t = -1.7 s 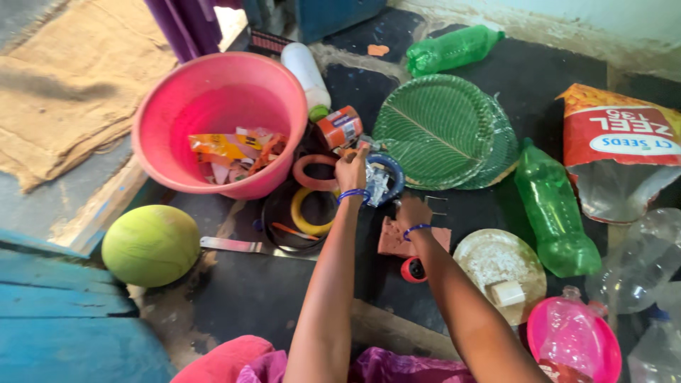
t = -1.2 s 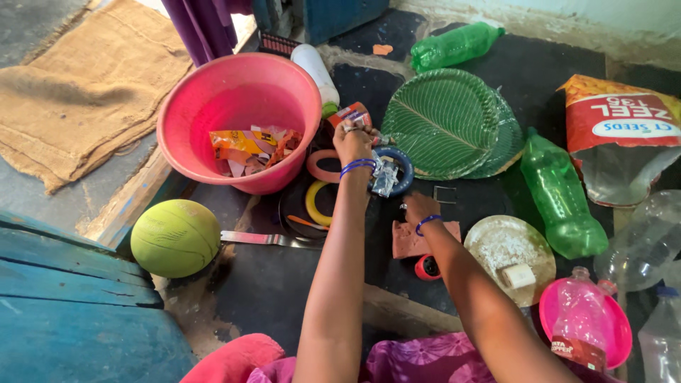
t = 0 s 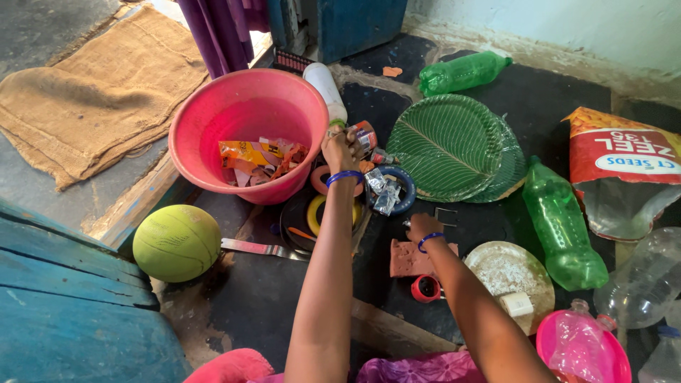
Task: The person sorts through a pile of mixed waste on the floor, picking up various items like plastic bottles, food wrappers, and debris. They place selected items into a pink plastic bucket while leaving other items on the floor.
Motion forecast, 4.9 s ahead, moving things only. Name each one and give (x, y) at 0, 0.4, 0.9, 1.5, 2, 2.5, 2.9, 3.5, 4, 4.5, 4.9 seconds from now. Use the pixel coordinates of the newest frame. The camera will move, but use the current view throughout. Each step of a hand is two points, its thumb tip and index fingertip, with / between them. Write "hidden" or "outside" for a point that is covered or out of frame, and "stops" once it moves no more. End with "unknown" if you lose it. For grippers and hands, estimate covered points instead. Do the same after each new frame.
blue plastic ring: (390, 191) (390, 191) (390, 191) (390, 191) (390, 191) (393, 185) (399, 190) (464, 234) (471, 243) stops
silver foil wrapper: (383, 191) (383, 191) (383, 191) (383, 191) (383, 191) (391, 184) (415, 179) stops
handful of crumpled wrapper scraps: (346, 135) (354, 128) (339, 126) (299, 132) hidden hidden hidden hidden hidden hidden hidden
left hand: (336, 130)/(337, 131) (334, 106)/(348, 123) (335, 117)/(335, 118) (257, 101)/(259, 96) (272, 90)/(270, 85) (387, 186)/(386, 175) (370, 186)/(371, 183) (381, 193)/(377, 186) (387, 218)/(386, 211) (396, 216)/(394, 209) (403, 232)/(396, 223)
right hand: (408, 234)/(415, 226) (405, 232)/(412, 226) (413, 142)/(415, 144) (319, 89)/(304, 109) (376, 105)/(372, 107) (397, 192)/(419, 184) (415, 191)/(421, 175) (480, 225)/(461, 207) (453, 190)/(452, 187) (440, 198)/(445, 180) (440, 195)/(439, 192)

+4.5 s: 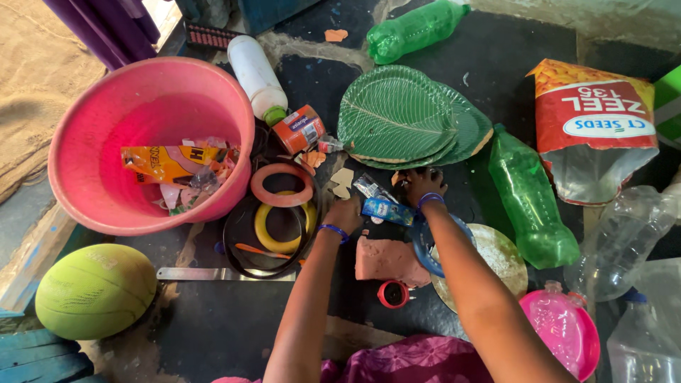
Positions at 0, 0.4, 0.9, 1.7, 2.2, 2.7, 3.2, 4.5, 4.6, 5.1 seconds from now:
blue wrapper: (387, 212) (387, 212) (387, 212) (387, 212) (387, 212) (372, 206) (358, 218) stops
bunch of beige and orange shards: (342, 182) (342, 182) (342, 182) (343, 172) (341, 181) (341, 181) (334, 173) (319, 160) (310, 162) (316, 166)
left hand: (359, 217)/(356, 209) (368, 236)/(360, 225) (365, 229)/(361, 215) (348, 177)/(347, 172) (347, 198)/(338, 202) (352, 204)/(342, 200) (321, 160)/(323, 160) (308, 146)/(302, 145) (291, 153)/(285, 145) (291, 154)/(288, 155)
right hand: (406, 187)/(410, 166) (406, 184)/(405, 181) (398, 197)/(412, 191) (396, 186)/(401, 171) (400, 181)/(407, 174) (374, 174)/(369, 176) (339, 193)/(339, 185) (330, 164)/(327, 155) (315, 172)/(309, 156) (307, 178)/(303, 165)

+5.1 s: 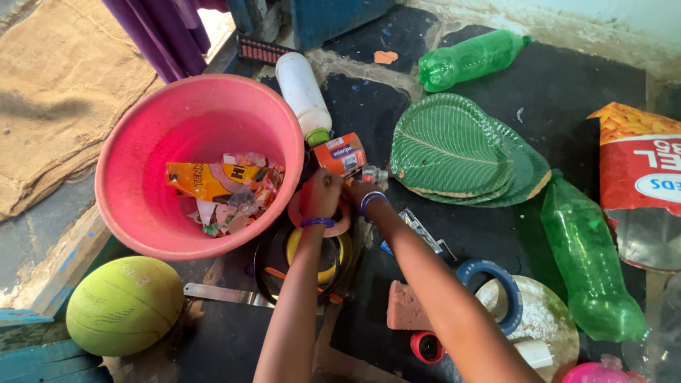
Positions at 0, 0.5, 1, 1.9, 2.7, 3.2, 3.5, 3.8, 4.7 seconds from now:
bunch of beige and orange shards: (357, 188) (361, 191) (361, 194) hidden (373, 212) (379, 212) (383, 211) (386, 211) (354, 171)
left hand: (336, 177)/(332, 177) (339, 200)/(337, 202) (325, 181)/(323, 187) (319, 181)/(318, 184) (338, 168)/(332, 171) (363, 184)/(348, 173) (352, 188)/(348, 184) (350, 174)/(344, 181) (292, 140)/(308, 150)
right hand: (346, 199)/(343, 185) (373, 209)/(375, 204) (367, 197)/(372, 191) (360, 201)/(364, 202) (380, 200)/(377, 199) (369, 221)/(379, 208) (372, 218)/(378, 211) (385, 199)/(389, 198) (363, 150)/(357, 165)

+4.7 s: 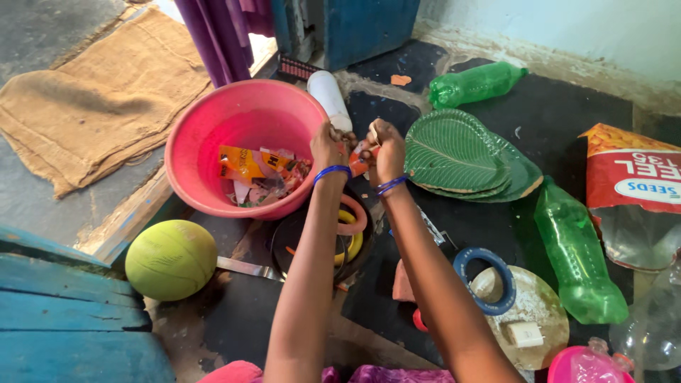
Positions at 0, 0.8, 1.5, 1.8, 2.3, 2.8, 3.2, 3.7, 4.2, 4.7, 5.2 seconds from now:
small clear plastic piece with red label: (383, 166) (383, 166) (383, 166) (383, 166) (383, 166) (383, 166) (383, 166) (382, 168) (394, 174) (408, 163) (395, 153)
left hand: (324, 118)/(335, 126) (337, 88)/(328, 55) (345, 86)/(305, 46) (316, 67)/(264, 37) (211, 92)/(209, 91) (196, 110)/(193, 109) (365, 150)/(366, 147) (372, 188)/(373, 175) (369, 189)/(367, 190) (371, 176)/(372, 176) (388, 154)/(389, 158)
right hand: (377, 123)/(372, 133) (345, 96)/(319, 92) (342, 100)/(315, 97) (335, 97)/(314, 91) (348, 62)/(342, 97) (305, 79)/(302, 76) (401, 148)/(400, 150) (388, 185)/(381, 158) (388, 172)/(389, 167) (407, 157)/(404, 161) (394, 154)/(398, 148)

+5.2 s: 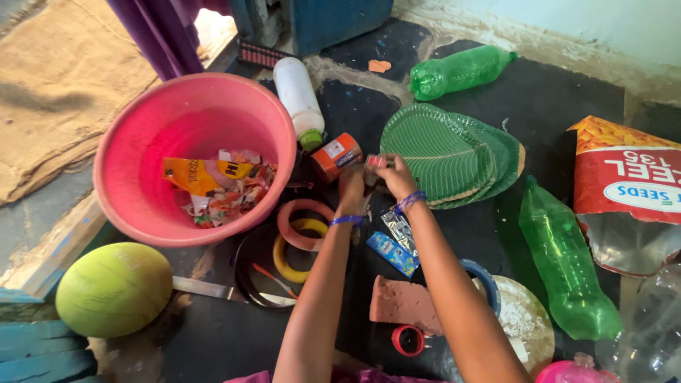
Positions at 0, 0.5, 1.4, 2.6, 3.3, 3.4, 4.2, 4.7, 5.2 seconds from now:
pink plastic bucket: (195, 160) (195, 160) (195, 160) (195, 160) (195, 160) (207, 168) (175, 161) (188, 165) (186, 165)
orange tin can: (336, 156) (336, 156) (363, 173) (378, 165) (384, 178) stops
black cable with red and yellow plugs: (300, 181) (300, 181) (300, 181) (300, 181) hidden hidden (289, 162) (319, 141) (348, 129)
white bottle with green cap: (299, 101) (299, 101) (299, 101) (299, 101) (299, 101) (299, 101) (299, 101) (321, 105) (336, 112)
left hand: (368, 164)/(369, 168) (265, 103)/(254, 91) (354, 149)/(356, 139) (342, 166)/(341, 155) (317, 182)/(269, 140) (295, 193)/(282, 158) (216, 200)/(239, 170) (262, 200)/(267, 165) (305, 142)/(253, 114)
right hand: (375, 166)/(379, 157) (315, 123)/(308, 106) (353, 172)/(379, 152) (364, 178)/(370, 170) (326, 170)/(327, 169) (308, 188)/(305, 172) (281, 189)/(275, 170) (328, 170)/(333, 164) (386, 84)/(397, 89)

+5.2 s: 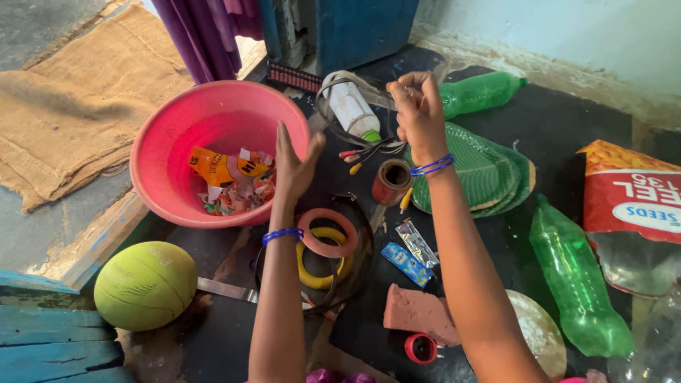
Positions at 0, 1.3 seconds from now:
black cable with red and yellow plugs: (362, 122) (232, 90)
left hand: (324, 138)/(279, 114) (233, 83)/(213, 76)
right hand: (395, 84)/(404, 90) (338, 99)/(334, 97)

